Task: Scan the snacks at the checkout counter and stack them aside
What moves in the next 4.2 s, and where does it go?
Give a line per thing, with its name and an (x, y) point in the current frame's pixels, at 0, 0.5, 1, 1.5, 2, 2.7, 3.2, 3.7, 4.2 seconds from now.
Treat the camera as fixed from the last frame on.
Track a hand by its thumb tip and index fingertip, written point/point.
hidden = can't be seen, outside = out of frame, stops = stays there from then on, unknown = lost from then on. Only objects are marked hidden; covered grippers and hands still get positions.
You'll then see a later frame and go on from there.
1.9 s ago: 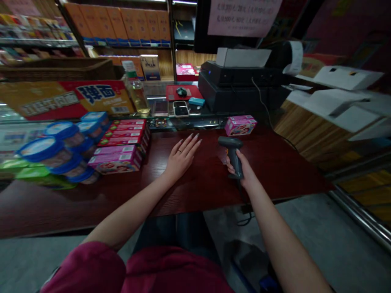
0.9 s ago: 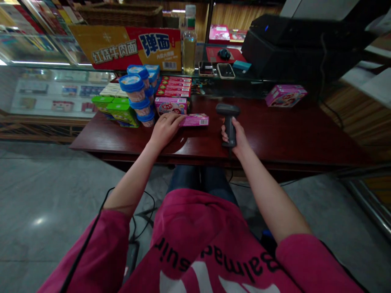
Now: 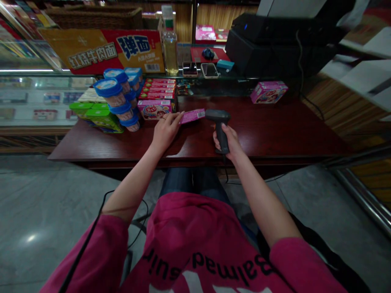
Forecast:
handheld barcode scanner: (220, 127) (280, 116) (305, 115) (296, 114) (263, 113) (205, 116) (207, 126) (243, 117) (312, 121)
pink snack box: (190, 116) (238, 111) (274, 98) stops
pink snack box: (155, 108) (155, 108) (155, 108) (155, 108) (155, 108) (174, 115) (179, 117) (197, 118) (271, 110)
left hand: (178, 123)/(183, 113) (225, 116)/(233, 103) (261, 101)/(269, 93) (253, 106)/(263, 90) (169, 113)/(162, 96) (163, 120)/(164, 108) (169, 123)/(173, 114) (186, 120)/(190, 112) (256, 114)/(266, 106)
right hand: (220, 122)/(215, 127) (288, 107)/(276, 115) (315, 107)/(302, 116) (301, 107)/(288, 114) (266, 107)/(256, 115) (207, 111)/(201, 118) (207, 121)/(204, 127) (247, 109)/(239, 117) (325, 111)/(308, 120)

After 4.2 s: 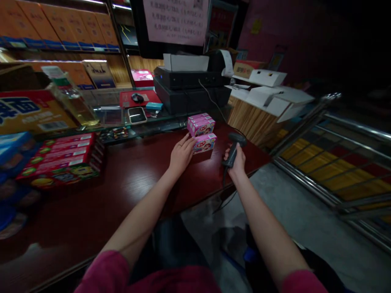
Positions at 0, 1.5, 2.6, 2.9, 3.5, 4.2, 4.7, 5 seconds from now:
handheld barcode scanner: (235, 148) (118, 177) (137, 183) (154, 172) (237, 152) (226, 151) (141, 163) (130, 166)
pink snack box: (203, 143) (207, 129) stops
red snack box: (60, 170) (73, 170) (111, 167) (117, 165) (207, 146) (214, 134) stops
red snack box: (62, 153) (62, 153) (62, 153) (62, 153) (62, 153) (62, 153) (62, 153) (79, 163)
left hand: (192, 150)/(197, 141) (60, 190)/(45, 167) (93, 184)/(102, 170) (95, 184)/(103, 171) (195, 153)/(200, 143) (200, 143)/(200, 127) (80, 173)/(69, 152) (69, 176)/(62, 157)
right hand: (239, 140)/(233, 147) (113, 172)/(117, 178) (129, 181)/(139, 181) (151, 168)/(154, 171) (241, 146)/(235, 152) (229, 148)/(222, 152) (138, 156)/(138, 164) (126, 159)/(127, 167)

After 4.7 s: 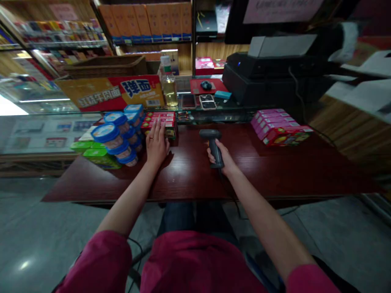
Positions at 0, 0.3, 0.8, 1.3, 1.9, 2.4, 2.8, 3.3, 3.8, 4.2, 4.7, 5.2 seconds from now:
handheld barcode scanner: (213, 144) (202, 144) (207, 144) (212, 145) (217, 143) (318, 162) (335, 168) (324, 160) (217, 137) (213, 138) (209, 140) (213, 138)
red snack box: (161, 129) (164, 132) (180, 133) (185, 137) (186, 136) (263, 154) (300, 145) (297, 139) stops
red snack box: (162, 119) (162, 119) (162, 119) (162, 119) (162, 119) (162, 119) (162, 119) (162, 119) (162, 119) (174, 125) (186, 130) (187, 128)
left hand: (167, 140)/(165, 122) (159, 140)/(158, 125) (170, 141)/(170, 128) (175, 143)/(182, 137) (175, 144)/(177, 134) (245, 158)/(256, 150) (283, 147)/(295, 140) (282, 147)/(289, 133) (171, 132)/(166, 115) (167, 133)/(168, 121) (175, 137)/(177, 126) (175, 135)/(176, 124)
right hand: (214, 137)/(208, 144) (203, 138)/(198, 145) (207, 137)/(202, 145) (211, 137)/(207, 145) (219, 136)/(212, 144) (332, 156)/(312, 159) (347, 163)/(327, 166) (340, 157)/(316, 160) (219, 131)/(213, 138) (215, 129)/(207, 138) (209, 135)/(209, 140) (212, 133)/(210, 138)

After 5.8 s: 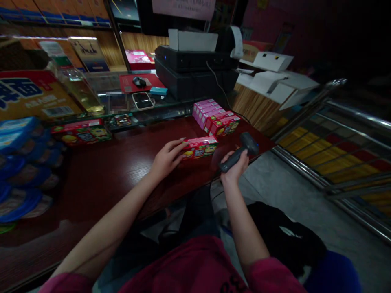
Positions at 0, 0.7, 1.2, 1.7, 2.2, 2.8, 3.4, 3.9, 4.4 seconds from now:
handheld barcode scanner: (242, 150) (248, 152) (206, 139) (143, 147) (149, 144) (150, 140) (162, 139) (261, 155) (272, 156)
red snack box: (199, 148) (233, 130) stops
red snack box: (82, 133) (82, 133) (82, 133) (82, 133) (104, 131) (125, 134) (127, 134) (217, 157) (238, 139)
left hand: (184, 156)/(189, 144) (223, 138)/(226, 129) (158, 140)/(157, 127) (90, 145)/(65, 126) (98, 143)/(93, 130) (113, 144)/(111, 132) (116, 143)/(114, 132) (201, 164)/(209, 156) (230, 146)/(236, 138)
right hand: (247, 149)/(239, 150) (253, 150)/(246, 153) (206, 139)/(205, 141) (139, 140)/(141, 149) (147, 135)/(146, 145) (148, 135)/(149, 143) (162, 134)/(160, 140) (267, 157)/(253, 156) (279, 157)/(262, 155)

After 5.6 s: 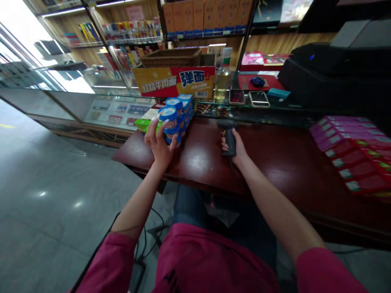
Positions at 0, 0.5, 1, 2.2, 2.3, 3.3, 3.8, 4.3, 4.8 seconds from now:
handheld barcode scanner: (229, 138) (232, 138) (244, 141) (308, 152) (321, 157) (324, 153) (234, 140) (217, 145) (232, 143)
blue-lidded snack cup: (168, 117) (167, 115) (208, 127) (256, 134) (277, 133) (308, 125) stops
blue-lidded snack cup: (172, 130) (172, 130) (172, 130) (172, 130) (172, 130) (172, 130) (172, 130) (173, 129) (204, 127)
left hand: (175, 134)/(164, 121) (173, 117)/(159, 101) (208, 123)/(207, 123) (253, 140)/(254, 130) (271, 139)/(276, 130) (284, 136)/(294, 120) (196, 139)/(194, 130) (181, 136)/(174, 123) (199, 124)/(196, 119)
right hand: (232, 124)/(226, 133) (235, 127)/(228, 137) (249, 130)/(237, 140) (315, 145)/(301, 151) (328, 150)/(313, 155) (333, 149)/(315, 156) (236, 131)/(228, 140) (218, 135)/(212, 144) (236, 133)/(226, 142)

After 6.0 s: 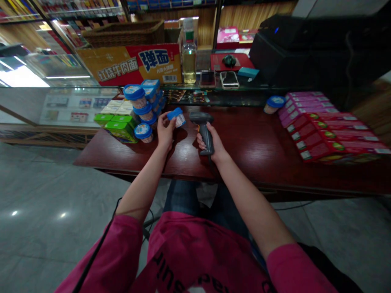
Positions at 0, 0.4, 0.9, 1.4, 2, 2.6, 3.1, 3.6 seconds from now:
handheld barcode scanner: (203, 129) (253, 130) (286, 137) (287, 136) (221, 133) (196, 142) (197, 140) (201, 136)
blue-lidded snack cup: (177, 118) (221, 108) (274, 112) (278, 114) stops
blue-lidded snack cup: (144, 133) (144, 133) (144, 133) (144, 133) (144, 133) (153, 133) (172, 123) (180, 122)
left hand: (175, 117)/(170, 113) (221, 113)/(216, 105) (271, 117)/(271, 111) (266, 111)/(270, 102) (162, 132)/(153, 121) (159, 139)/(160, 132) (168, 121)/(166, 118) (179, 120)/(176, 115)
right hand: (204, 118)/(198, 129) (256, 122)/(247, 131) (292, 129)/(280, 136) (294, 129)/(280, 138) (223, 123)/(215, 134) (199, 129)/(190, 142) (201, 129)/(192, 140) (206, 126)/(195, 136)

